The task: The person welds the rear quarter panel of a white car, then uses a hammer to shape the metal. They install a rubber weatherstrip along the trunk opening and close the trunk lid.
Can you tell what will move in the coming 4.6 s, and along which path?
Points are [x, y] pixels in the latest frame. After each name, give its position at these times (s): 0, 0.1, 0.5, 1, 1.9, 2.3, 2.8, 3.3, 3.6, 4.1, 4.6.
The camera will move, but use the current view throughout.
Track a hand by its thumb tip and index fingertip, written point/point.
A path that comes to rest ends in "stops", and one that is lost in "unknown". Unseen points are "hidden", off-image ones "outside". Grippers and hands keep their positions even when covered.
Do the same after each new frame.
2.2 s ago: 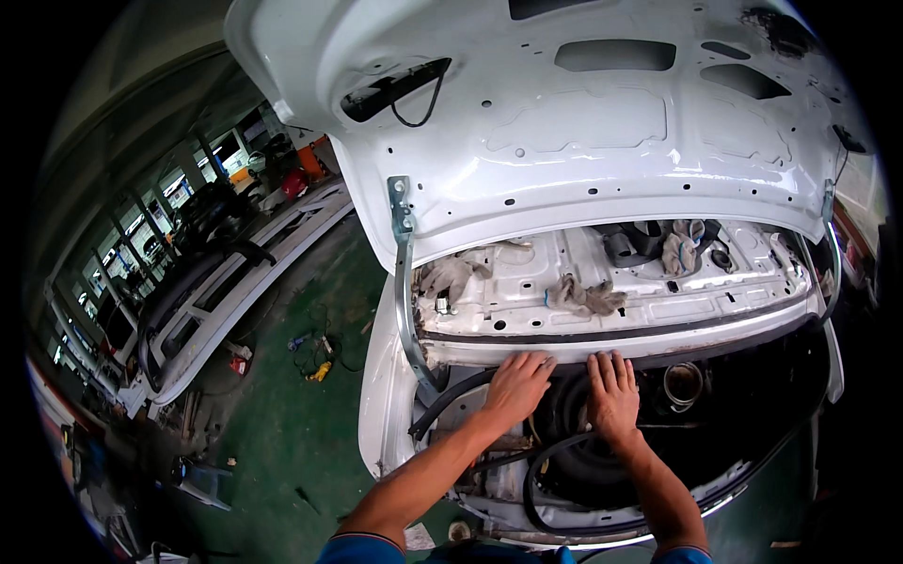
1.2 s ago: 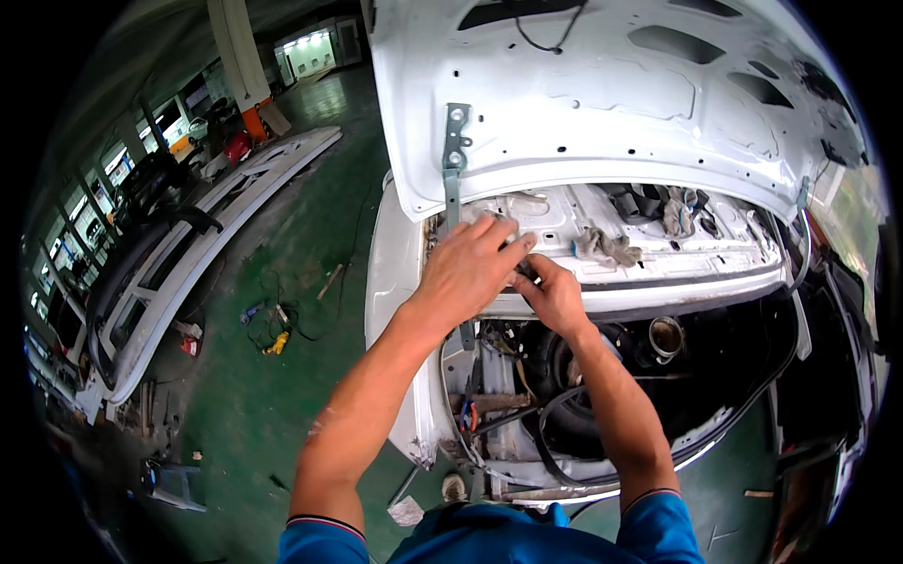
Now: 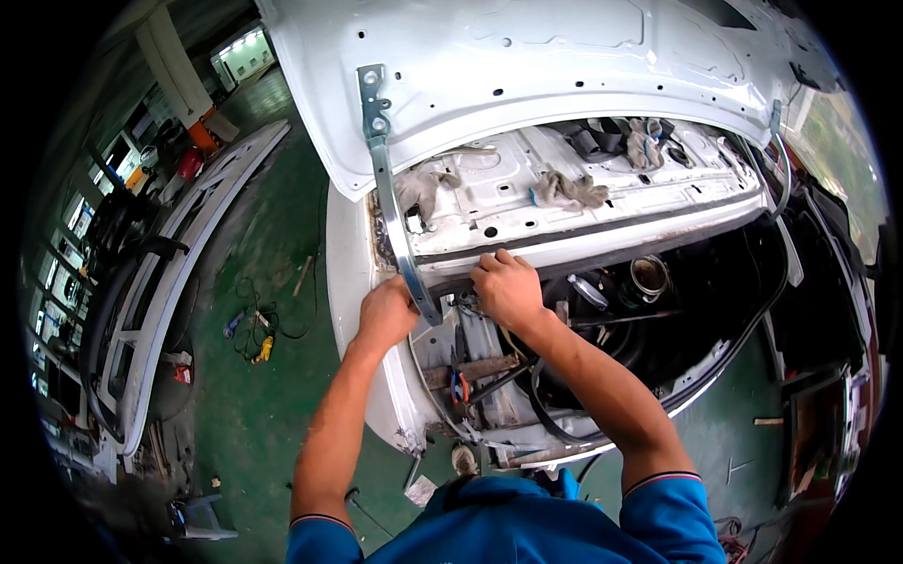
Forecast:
black rubber weatherstrip: [451, 286] [447, 288] [439, 292] [434, 295] [520, 397] [500, 440] [455, 437] [434, 440] [434, 440] [405, 436] [410, 474]
left hand: [417, 304]/[417, 295] [412, 305]/[412, 296] [418, 306]/[408, 306] [410, 321]/[401, 314] [491, 393]/[479, 384] [512, 369]/[502, 370] [439, 391]/[412, 376] [406, 360]/[391, 353] [410, 367]/[405, 353] [395, 451]/[381, 420] [422, 494]/[402, 460]
right hand: [480, 286]/[482, 283] [474, 288]/[475, 285] [459, 291]/[463, 291] [459, 293]/[462, 293] [527, 427]/[527, 415] [541, 486]/[532, 467] [461, 466]/[465, 449] [454, 485]/[468, 469] [464, 493]/[475, 473] [423, 459]/[421, 418] [421, 477]/[424, 457]

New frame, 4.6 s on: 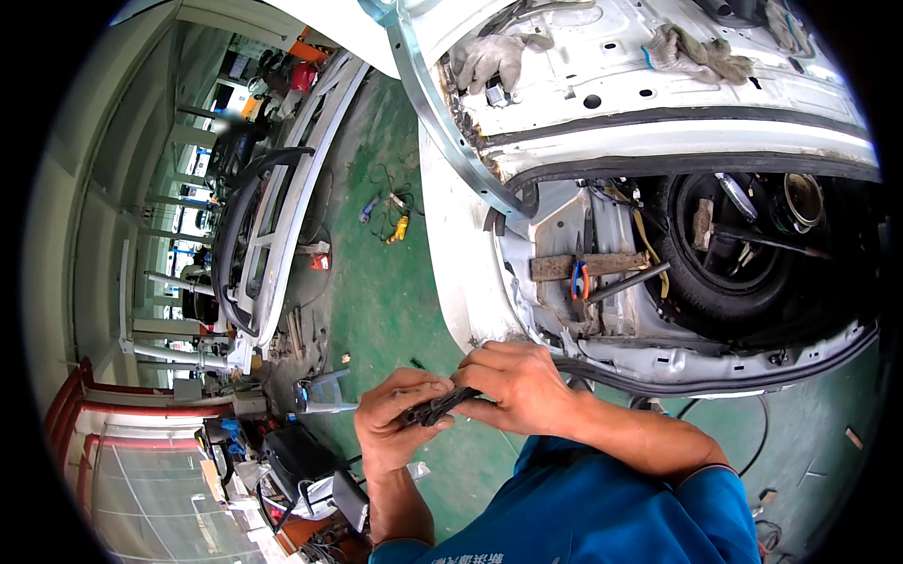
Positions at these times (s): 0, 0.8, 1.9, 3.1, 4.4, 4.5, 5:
black rubber weatherstrip: [449, 402] [504, 335] [503, 352] [509, 364] [538, 357] [546, 365] [590, 386]
left hand: [458, 426]/[440, 387] [478, 270]/[471, 267] [479, 247]/[471, 257] [488, 262]/[471, 284] [499, 303]/[463, 286] [504, 329]/[473, 312] [552, 369]/[551, 384]
right hand: [463, 405]/[469, 385] [529, 384]/[538, 362] [544, 420]/[546, 411] [542, 418]/[550, 414] [558, 379]/[571, 373] [586, 385]/[596, 379] [636, 405]/[627, 410]

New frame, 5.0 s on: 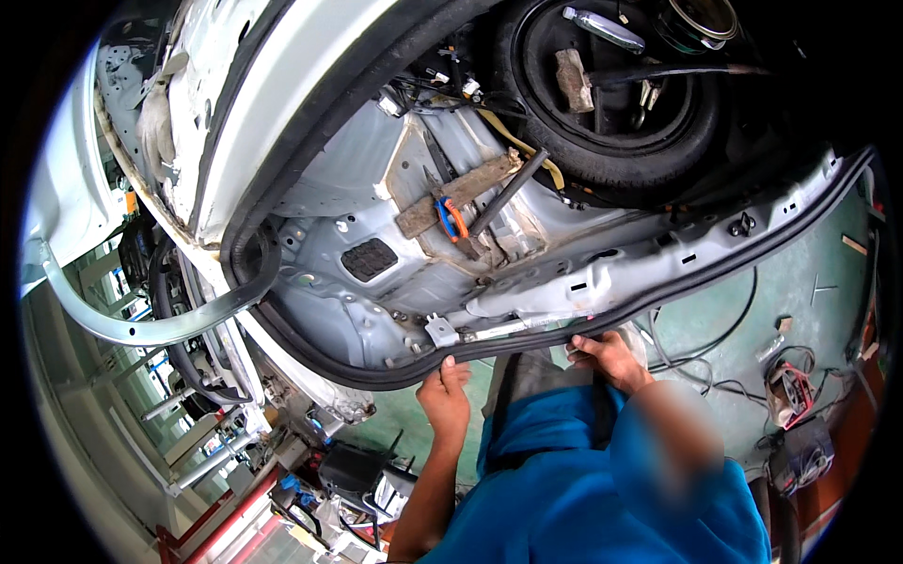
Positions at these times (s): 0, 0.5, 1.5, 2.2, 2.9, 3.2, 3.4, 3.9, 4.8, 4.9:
black rubber weatherstrip: [508, 344] [521, 346] [531, 335] [557, 326] [568, 325] [579, 327] [578, 327] [575, 322] [588, 317] [589, 313]
left hand: [448, 357]/[462, 364] [469, 350]/[473, 350] [504, 339]/[510, 339] [529, 330]/[533, 331] [528, 331]/[535, 332] [548, 332]/[552, 328] [552, 329]/[555, 323] [552, 324]/[559, 320] [581, 326]/[589, 325] [582, 323]/[590, 324]
right hand: [575, 337]/[570, 340] [577, 340]/[573, 340] [556, 341]/[550, 340] [577, 332]/[572, 332] [604, 325]/[607, 319] [607, 328]/[606, 322] [600, 331]/[600, 324] [596, 321]/[597, 315] [598, 324]/[594, 332] [594, 320]/[594, 332]

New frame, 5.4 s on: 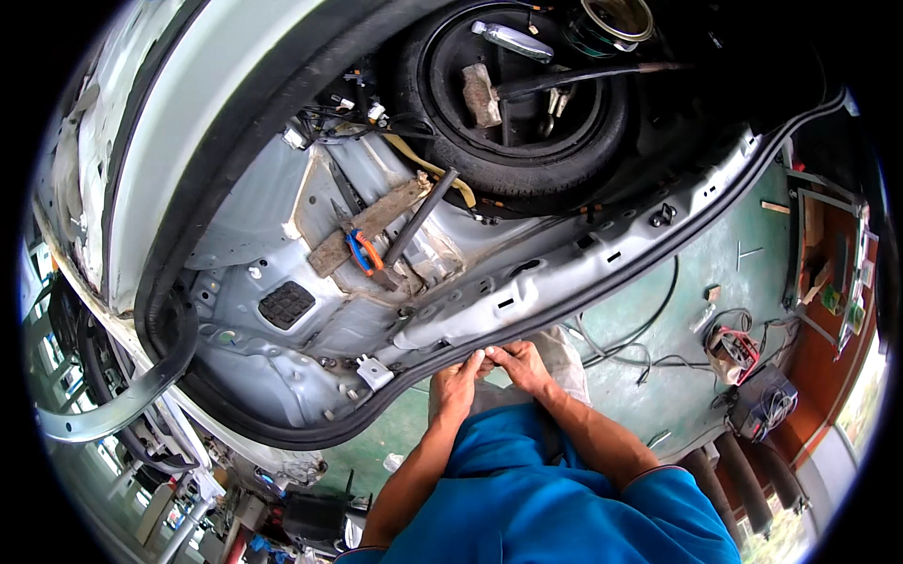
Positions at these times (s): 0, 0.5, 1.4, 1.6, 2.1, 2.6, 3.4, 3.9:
black rubber weatherstrip: [487, 340] [482, 337] [441, 352] [405, 381] [201, 398] [212, 388] [210, 422] [269, 195]
left hand: [480, 352]/[486, 350] [472, 353]/[476, 352] [432, 365]/[430, 354] [444, 406]/[436, 396] [176, 358]/[189, 374] [184, 354]/[192, 366] [212, 426]/[202, 418] [198, 328]/[199, 327]
right hand: [487, 351]/[485, 353] [503, 339]/[502, 353] [462, 355]/[467, 363] [436, 375]/[443, 367] [237, 406]/[257, 371] [229, 391]/[252, 370] [244, 288]/[225, 221] [212, 260]/[182, 249]

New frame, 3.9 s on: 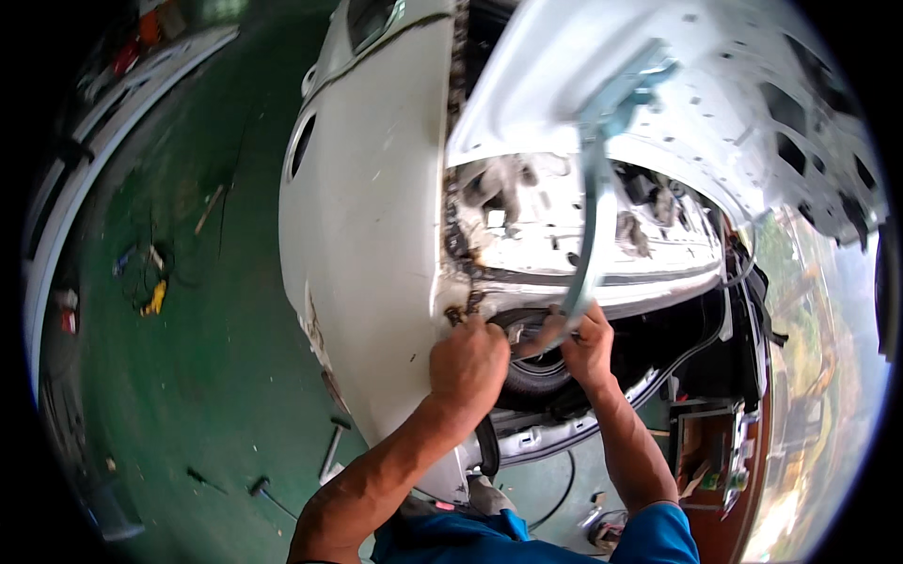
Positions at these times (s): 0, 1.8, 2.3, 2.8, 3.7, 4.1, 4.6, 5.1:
black rubber weatherstrip: [519, 316] [404, 399] [404, 399] [404, 399] [404, 399] hidden hidden hidden
white trunk lid: [705, 106] [705, 106] hidden hidden [756, 319] [703, 364] [746, 411] [704, 383]

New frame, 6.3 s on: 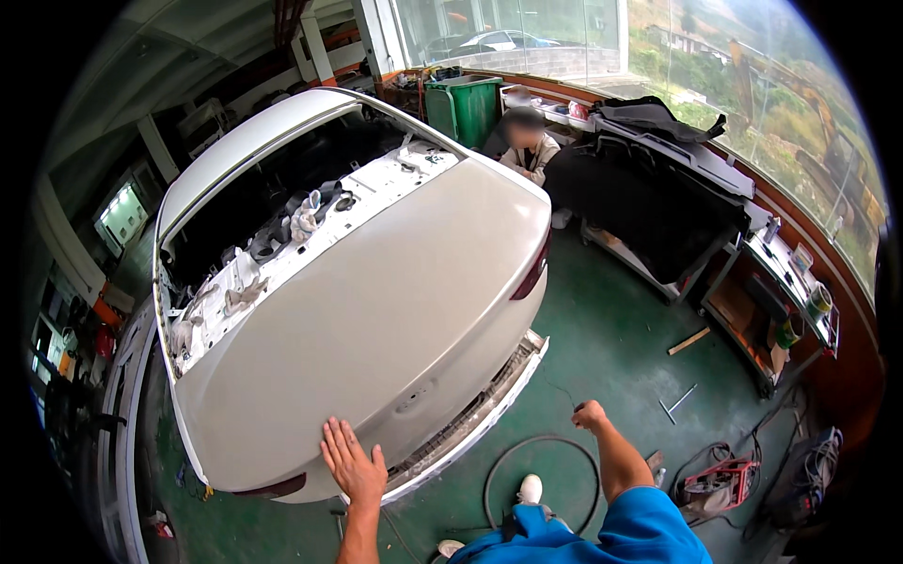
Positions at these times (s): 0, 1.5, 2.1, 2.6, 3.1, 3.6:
white trunk lid: [374, 324] [296, 375] [303, 377] [284, 391] [272, 406] [272, 406]
left hand: [378, 450]/[342, 421] outside [249, 497]/[253, 494] [205, 475]/[199, 461] [207, 454]/[202, 435] [218, 432]/[211, 407]
right hand: [575, 418]/[576, 416] [375, 373]/[369, 355] [376, 364]/[381, 351] [324, 408]/[325, 396] outside/[368, 561] outside

